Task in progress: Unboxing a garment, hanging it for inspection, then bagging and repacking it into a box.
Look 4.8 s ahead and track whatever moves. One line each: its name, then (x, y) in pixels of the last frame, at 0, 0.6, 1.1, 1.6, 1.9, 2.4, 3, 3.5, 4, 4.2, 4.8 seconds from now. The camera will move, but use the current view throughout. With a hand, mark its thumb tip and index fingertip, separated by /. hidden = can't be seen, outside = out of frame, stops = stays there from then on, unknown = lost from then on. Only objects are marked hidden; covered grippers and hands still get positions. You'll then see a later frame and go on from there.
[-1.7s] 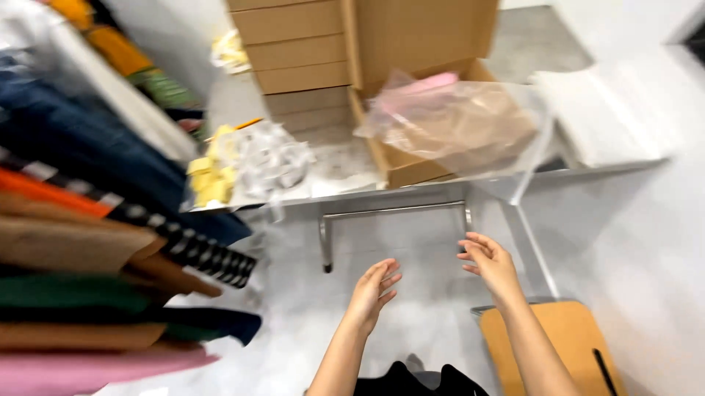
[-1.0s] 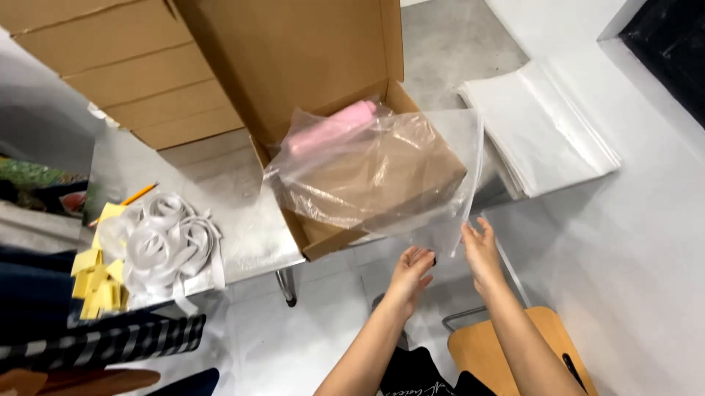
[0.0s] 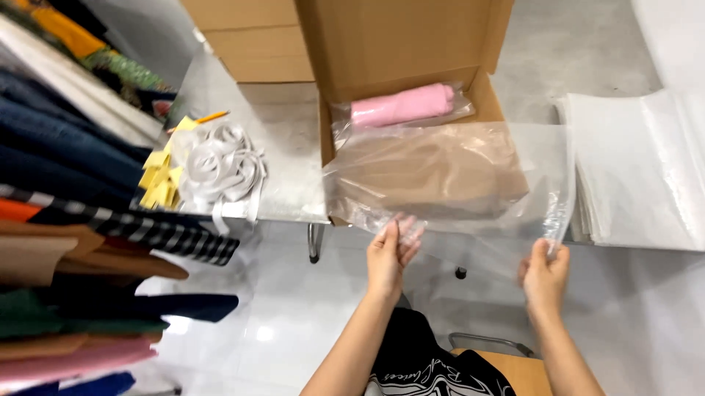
empty clear plastic zip bag: (452, 189) (460, 206) (456, 210) (450, 196) (441, 215) (448, 221) (433, 208) (423, 208) (413, 207) (417, 206) (407, 195)
left hand: (393, 221)/(402, 213) (326, 231)/(331, 245) (320, 251)/(326, 254) (316, 196)/(325, 205) (319, 235)/(318, 260) (317, 217)/(321, 223) (325, 237)/(327, 239) (324, 235)/(326, 238) (306, 241)/(305, 254) (308, 198)/(302, 198) (342, 117)/(342, 123)
right hand: (542, 240)/(538, 247) (591, 224)/(570, 233) (571, 232)/(563, 221) (587, 203)/(579, 202) (558, 214)/(556, 214) (575, 205)/(574, 204) (390, 140)/(388, 135) (340, 135)/(345, 139) (336, 114)/(343, 119) (328, 119)/(333, 124) (385, 140)/(392, 146)

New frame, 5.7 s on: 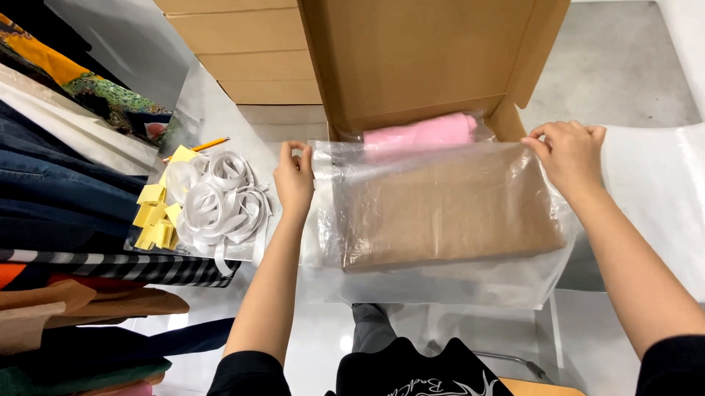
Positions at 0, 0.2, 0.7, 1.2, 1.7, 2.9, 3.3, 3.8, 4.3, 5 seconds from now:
empty clear plastic zip bag: (438, 220) (439, 229) (438, 234) (462, 259) (464, 276) (393, 302) (385, 306) (390, 321) (390, 339) (407, 360)
left hand: (307, 148)/(307, 153) (311, 166)/(295, 159) (309, 246)/(314, 264) (320, 248)/(327, 254) (333, 266)/(329, 284) outside outside outside outside outside
right hand: (522, 139)/(531, 141) (508, 144)/(523, 142) (584, 237)/(571, 247) (605, 258)/(594, 266) (607, 289)/(598, 288) (490, 393)/(463, 382) outside outside outside (561, 395)/(545, 389)

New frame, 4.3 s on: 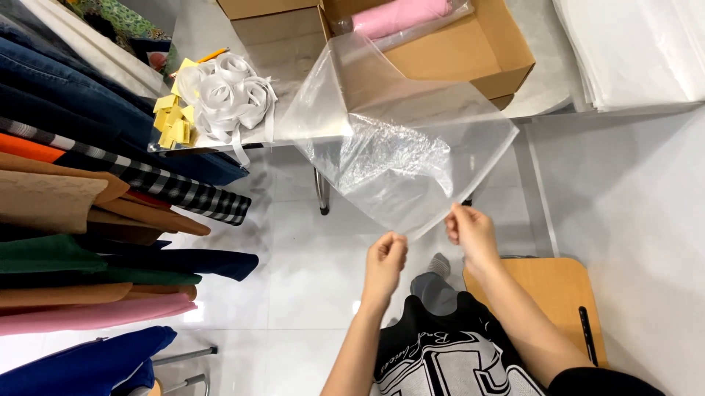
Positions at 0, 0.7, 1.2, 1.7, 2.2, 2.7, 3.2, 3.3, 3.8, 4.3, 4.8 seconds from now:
empty clear plastic zip bag: (394, 137) (410, 146) (403, 154) (376, 146) (390, 111) (467, 23) (427, 33) (406, 41) (378, 63) (372, 62) (368, 58)
left hand: (402, 239)/(405, 250) (346, 225)/(347, 231) (331, 185)/(330, 180) (320, 176)/(321, 167) (316, 134)/(317, 130) (348, 21)/(357, 20) outside (309, 4)/(307, 4) (300, 30)/(300, 32) (294, 31)/(295, 28) (304, 72)/(306, 76)
right hand: (453, 208)/(448, 220) (536, 157)/(523, 158) (503, 206)/(499, 209) (446, 141)/(448, 138) (481, 93)/(473, 91) outside outside outside outside outside (429, 21)/(435, 25)

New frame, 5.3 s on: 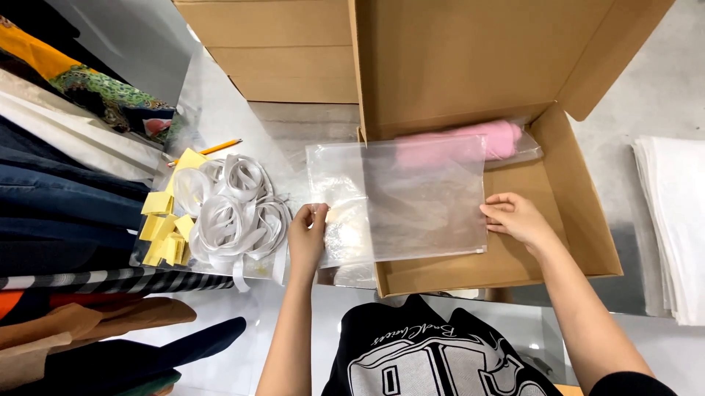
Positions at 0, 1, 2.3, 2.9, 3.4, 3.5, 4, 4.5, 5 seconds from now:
empty clear plastic zip bag: (399, 200) (406, 201) outside outside outside outside outside outside outside
left hand: (330, 207)/(330, 211) (328, 210)/(327, 210) outside (672, 179)/(669, 184) (658, 186)/(643, 187) (663, 192)/(648, 193) (667, 198)/(651, 193) outside outside
right hand: (483, 201)/(488, 203) (479, 197)/(482, 197) outside outside outside outside outside outside outside

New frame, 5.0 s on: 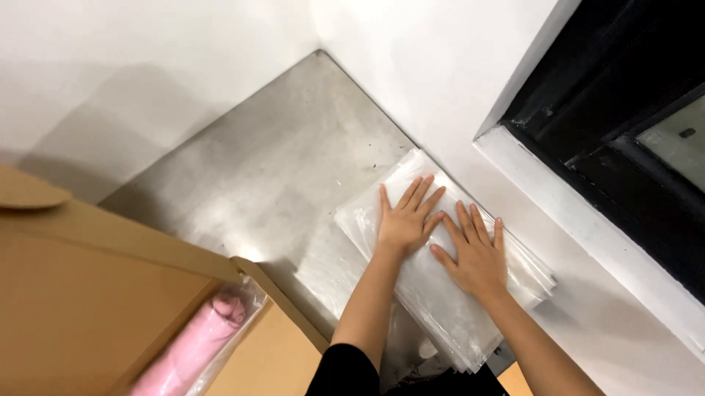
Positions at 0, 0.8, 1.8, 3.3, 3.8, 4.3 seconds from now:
clear zip bag with rolled pink garment: (196, 346) (196, 346) (196, 346) (196, 346) (222, 364) (217, 394)
left hand: (443, 214)/(444, 189) (431, 197)/(435, 177) (436, 198)/(437, 173) outside outside/(225, 382) outside
right hand: (431, 247)/(444, 216) (430, 235)/(444, 212) (435, 326)/(466, 260) (277, 329)/(252, 298) (271, 330)/(270, 311) (286, 363)/(283, 347)

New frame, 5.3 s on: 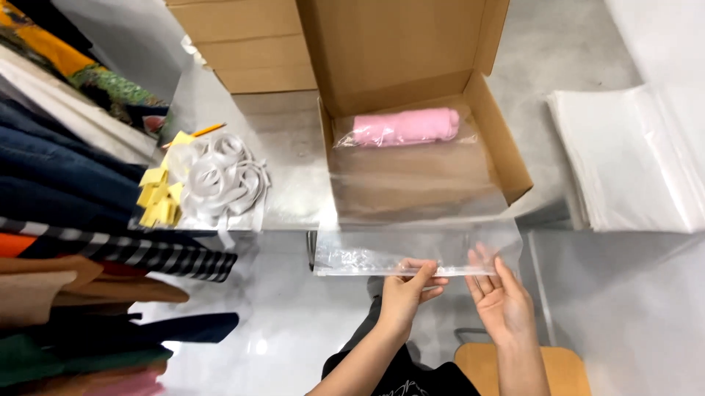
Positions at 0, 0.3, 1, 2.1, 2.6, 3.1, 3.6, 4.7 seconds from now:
clear zip bag with rolled pink garment: (413, 189) (417, 201) (423, 206) (421, 200) (427, 214) (425, 215) (427, 203) (443, 196)
left hand: (434, 262)/(433, 269) (363, 278)/(362, 282) (368, 308)/(365, 315) (327, 277)/(323, 292) (377, 276)/(371, 275) (431, 297)/(445, 289) (332, 280)/(368, 252) (358, 244)/(386, 209)
right hand: (497, 262)/(492, 255) (489, 284)/(485, 278) (368, 309)/(369, 315) (518, 281)/(513, 294) (542, 290)/(543, 307) (550, 290)/(548, 311) (538, 284)/(578, 282) (447, 246)/(457, 253)

